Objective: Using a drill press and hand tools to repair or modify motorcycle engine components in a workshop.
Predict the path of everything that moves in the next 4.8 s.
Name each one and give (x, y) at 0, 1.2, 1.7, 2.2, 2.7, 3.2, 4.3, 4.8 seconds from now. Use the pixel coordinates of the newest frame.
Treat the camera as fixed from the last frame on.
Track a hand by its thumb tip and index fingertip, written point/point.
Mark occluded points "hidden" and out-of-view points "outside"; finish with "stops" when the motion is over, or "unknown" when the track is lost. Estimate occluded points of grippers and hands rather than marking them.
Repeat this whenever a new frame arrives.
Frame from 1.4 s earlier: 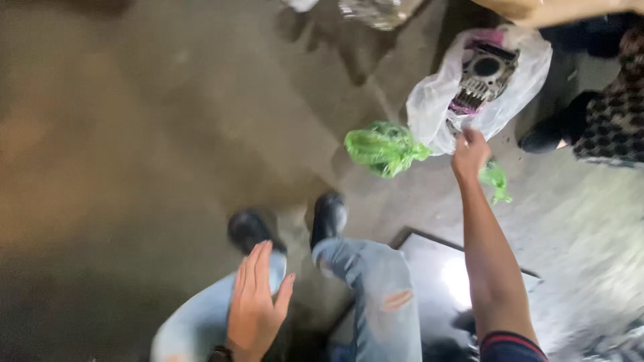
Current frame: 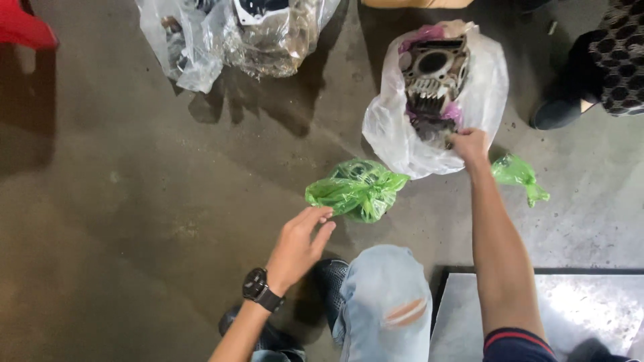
metal clutch basket with gear: (434, 128) (317, 169) hidden hidden hidden hidden hidden hidden
left hand: (333, 227)/(330, 211) (219, 255)/(241, 225) unknown
right hand: (451, 138)/(457, 139) (348, 148)/(342, 123) unknown

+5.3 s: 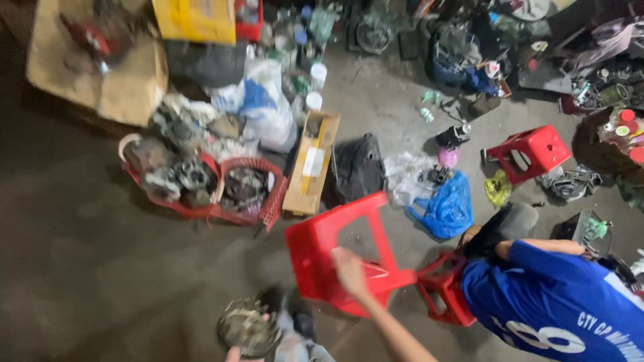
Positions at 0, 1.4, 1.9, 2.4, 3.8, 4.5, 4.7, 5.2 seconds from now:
metal clutch basket with gear: (248, 327) hidden outside outside outside outside outside outside
red plastic stool: (342, 251) (390, 80) (376, 66) stops
right hand: (337, 251)/(338, 262) (417, 78)/(411, 88) (470, 77)/(466, 88) (447, 65)/(442, 76) (387, 55)/(386, 54) outside outside outside

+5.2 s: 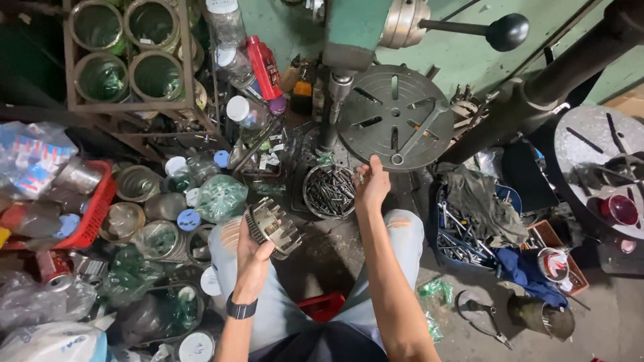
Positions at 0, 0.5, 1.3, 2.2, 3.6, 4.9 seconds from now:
metal clutch basket with gear: (273, 228) (383, 157) (387, 90) stops
round slotted dark drill press table: (394, 118) (395, 114) (383, 106) stops
left hand: (273, 244)/(255, 206) (385, 191)/(365, 122) (366, 174)/(364, 156) (271, 174)/(276, 164) (210, 134)/(238, 131) (272, 151)/(273, 146)
right hand: (377, 158)/(374, 161) (355, 199)/(351, 195) (300, 274)/(301, 274) (309, 257)/(308, 261) (320, 172)/(318, 174) (321, 206)/(319, 212)

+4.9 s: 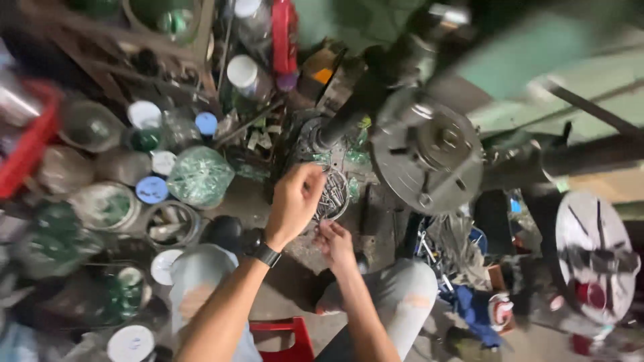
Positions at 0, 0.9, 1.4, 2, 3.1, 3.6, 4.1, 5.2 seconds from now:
steel drill bit: (324, 223) (335, 152) (348, 147) (363, 148) hidden hidden hidden hidden
left hand: (322, 176)/(321, 168) (327, 158)/(331, 149) (341, 152)/(345, 141) (342, 144)/(352, 133) (355, 153)/(354, 151) (307, 138)/(314, 133) (283, 151)/(285, 152) (308, 179)/(304, 184)
right hand: (327, 220)/(324, 226) (387, 202)/(370, 193) (412, 191)/(393, 190) (374, 157)/(371, 148) (374, 156)/(381, 145) (343, 151)/(398, 134) (280, 204)/(278, 200) (329, 188)/(324, 186)

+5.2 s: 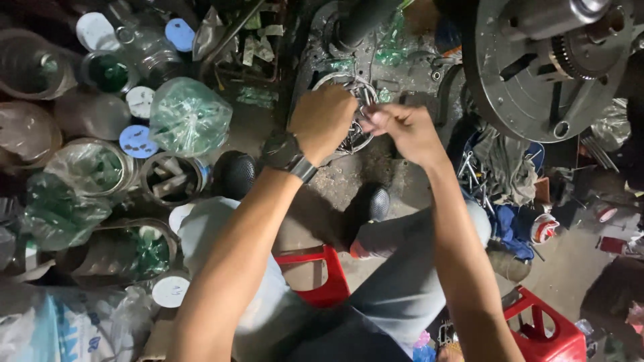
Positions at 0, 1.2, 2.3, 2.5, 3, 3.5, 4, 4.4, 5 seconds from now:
steel drill bit: hidden hidden (474, 303) (509, 329) (480, 248) (467, 118) (494, 109) (510, 106) (508, 108)
left hand: (346, 107)/(341, 115) (323, 131)/(303, 101) (471, 318)/(471, 296) (511, 354)/(511, 327) (487, 275)/(483, 258) (461, 136)/(469, 126) (526, 112)/(514, 106) (537, 109)/(522, 100) (543, 106)/(527, 95)
right hand: (376, 116)/(367, 112) (294, 142)/(296, 120) (494, 294)/(483, 274) (522, 321)/(518, 306) (483, 238)/(481, 231) (477, 113)/(482, 104) (586, 110)/(621, 76) (571, 113)/(610, 88) (628, 78)/outside

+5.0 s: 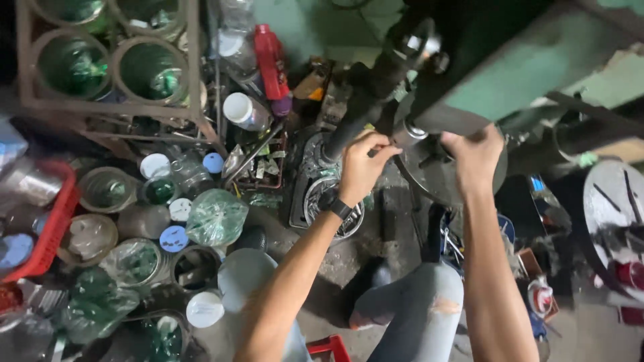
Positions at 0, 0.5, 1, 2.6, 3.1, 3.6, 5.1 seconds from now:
right hand: (433, 130)/(439, 115) (424, 139)/(442, 121) (414, 136)/(420, 128) (372, 135)/(379, 129) (369, 131)/(381, 120) (340, 212)/(340, 210) (395, 150)/(388, 149)

